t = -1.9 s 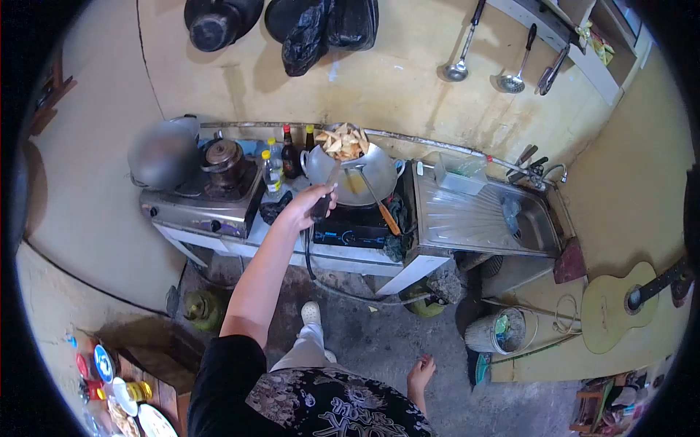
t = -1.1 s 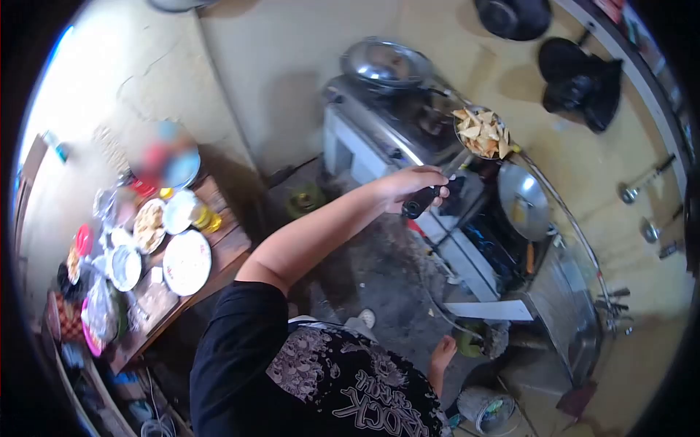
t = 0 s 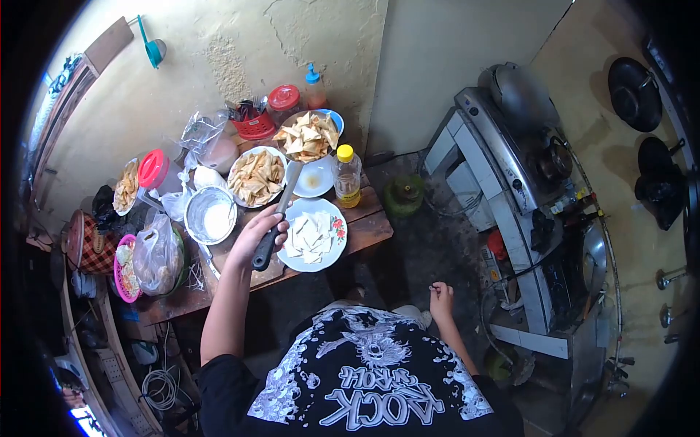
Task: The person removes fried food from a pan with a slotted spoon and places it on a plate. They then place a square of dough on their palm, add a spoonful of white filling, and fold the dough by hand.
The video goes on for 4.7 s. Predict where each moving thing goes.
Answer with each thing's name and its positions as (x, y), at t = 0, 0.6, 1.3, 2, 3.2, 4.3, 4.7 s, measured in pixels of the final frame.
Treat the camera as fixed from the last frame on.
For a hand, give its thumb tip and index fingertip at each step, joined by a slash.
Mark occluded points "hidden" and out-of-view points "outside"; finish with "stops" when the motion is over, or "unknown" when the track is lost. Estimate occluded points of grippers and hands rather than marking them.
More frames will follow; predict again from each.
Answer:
long strainer ladle with black handle: (300, 156) (304, 186) (305, 188) (310, 186) hidden hidden hidden
white plate with red flower pattern: (312, 235) (312, 235) (309, 234) (370, 253) (571, 279) (594, 245) (588, 253)
left hand: (279, 216)/(290, 205) (292, 236)/(295, 233) (288, 252)/(296, 245) (273, 253)/(270, 248) (570, 253)/(567, 260) (594, 225)/(588, 226) (588, 232)/(582, 234)
right hand: (434, 289)/(436, 285) (426, 294)/(428, 289) (336, 245)/(334, 241) (401, 270)/(396, 264) (581, 286)/(587, 280) (605, 251)/(608, 247) (607, 260)/(611, 259)

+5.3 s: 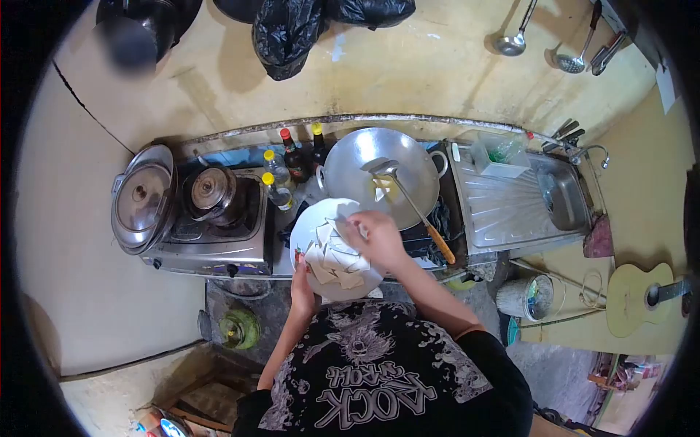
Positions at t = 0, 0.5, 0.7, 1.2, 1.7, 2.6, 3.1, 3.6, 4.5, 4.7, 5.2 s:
white plate with red flower pattern: (338, 249) (336, 252) (331, 252) (343, 254) (344, 256) (328, 257) (319, 256) (330, 254) (337, 253) (330, 257) (317, 260)
raw triangular dumpling: hidden hidden hidden hidden hidden hidden hidden hidden (387, 209) (422, 190) hidden
left hand: (298, 259)/(312, 250) (297, 263)/(306, 251) (291, 264)/(301, 252) (304, 264)/(313, 254) (305, 266)/(314, 256) (290, 267)/(299, 257) (280, 271)/(286, 257) (292, 266)/(299, 253) (299, 261)/(307, 249) (291, 268)/(296, 255) (279, 272)/(284, 259)
right hand: (354, 231)/(356, 221) (379, 213)/(380, 205) (399, 217)/(399, 212) (337, 245)/(328, 231) (336, 251)/(329, 238) (369, 210)/(370, 199) (311, 248)/(300, 231) (319, 279)/(317, 265) (390, 208)/(394, 201) (425, 186)/(427, 181) (462, 183)/(466, 179)

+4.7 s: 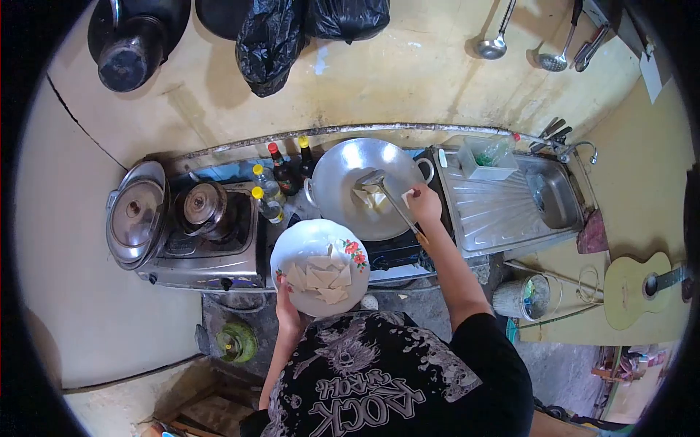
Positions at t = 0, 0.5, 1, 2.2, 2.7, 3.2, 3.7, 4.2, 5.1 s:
white plate with red flower pattern: (319, 268) (307, 271) (319, 296) outside outside outside stops
left hand: (281, 279)/(287, 267) (270, 284)/(275, 271) (277, 305)/(287, 292) outside outside outside outside outside outside
right hand: (412, 194)/(413, 189) (447, 188)/(451, 185) (429, 287)/(431, 282) outside outside outside outside outside outside

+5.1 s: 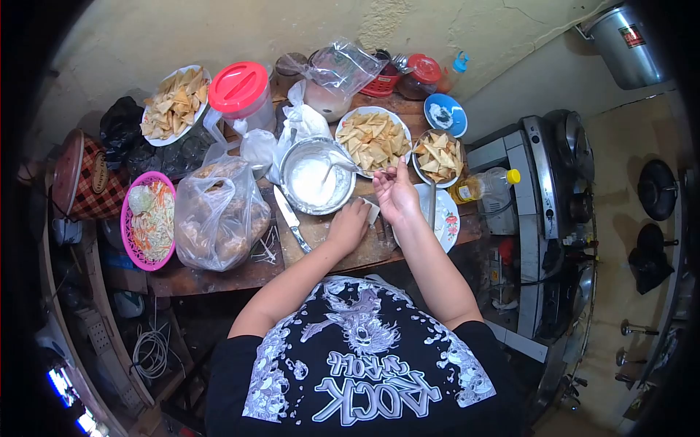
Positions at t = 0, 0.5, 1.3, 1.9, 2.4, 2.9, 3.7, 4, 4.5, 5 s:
metal spoon: (357, 169) (360, 168) (354, 163) (349, 169) (356, 164) (367, 140) (372, 143) (370, 153) (363, 158) (363, 158)
white dough square: (371, 211) (371, 212) (370, 212) (366, 209) (282, 224) (283, 187) (315, 174) (322, 174) stops
left hand: (366, 223)/(367, 209) (364, 214)/(367, 202) (364, 220)/(365, 207) (365, 226)/(362, 217) (278, 225)/(284, 216) (269, 189)/(279, 176) (288, 165)/(309, 163) (292, 164)/(319, 165) (295, 164)/(325, 166) (296, 164)/(326, 166)
right hand: (404, 159)/(391, 171) (405, 157)/(389, 168) (396, 152)/(380, 169) (375, 163)/(371, 170) (402, 150)/(383, 160) (444, 124)/(414, 132) (463, 143)/(422, 147) (458, 161)/(413, 161) (435, 171)/(399, 170) (435, 179)/(400, 171)

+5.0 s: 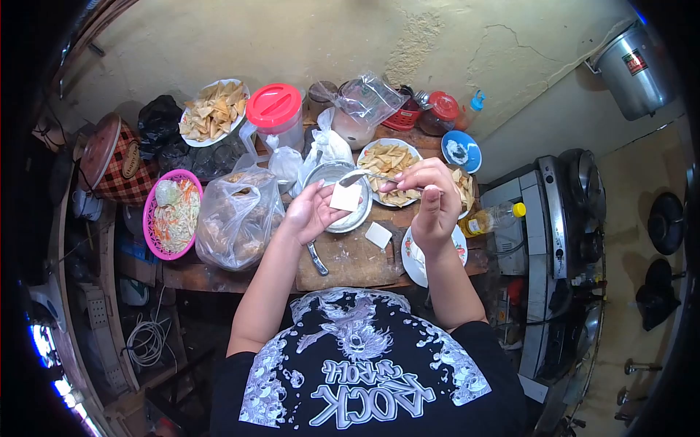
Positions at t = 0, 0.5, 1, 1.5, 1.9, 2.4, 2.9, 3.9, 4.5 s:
metal spoon: (376, 175) (374, 175) (371, 177) (368, 182) (368, 186) (370, 186) (376, 184) (380, 185) (383, 197)
right hand: (430, 190)/(404, 186) (429, 191)/(403, 185) (425, 192)/(400, 185) (421, 194)/(399, 190) (417, 199)/(395, 194) (423, 200)/(399, 195) (428, 202)/(404, 193) (438, 203)/(411, 195) (444, 180)/(423, 188)

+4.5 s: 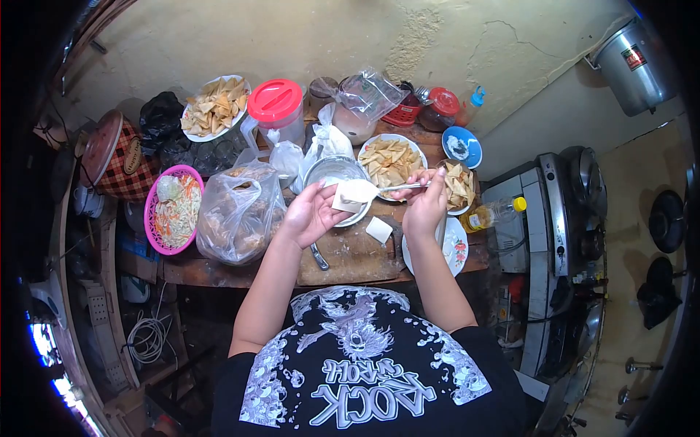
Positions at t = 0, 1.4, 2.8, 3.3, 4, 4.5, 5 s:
metal spoon: (383, 189) (370, 189) (361, 205) hidden hidden hidden hidden
white dough square: (348, 199) (352, 207) (332, 205) (345, 217) (359, 213) stops
left hand: (320, 181)/(349, 186) (326, 192)/(350, 196) (316, 198)/(327, 193) (344, 214)/(351, 202) (344, 231)/(353, 206) (355, 226)/(354, 216) (354, 216)/(353, 209)
right hand: (444, 172)/(423, 180) (416, 163)/(397, 176) (370, 192)/(370, 193) (346, 203)/(343, 201) (371, 193)/(368, 193) (371, 202)/(360, 204) (371, 211)/(358, 205)

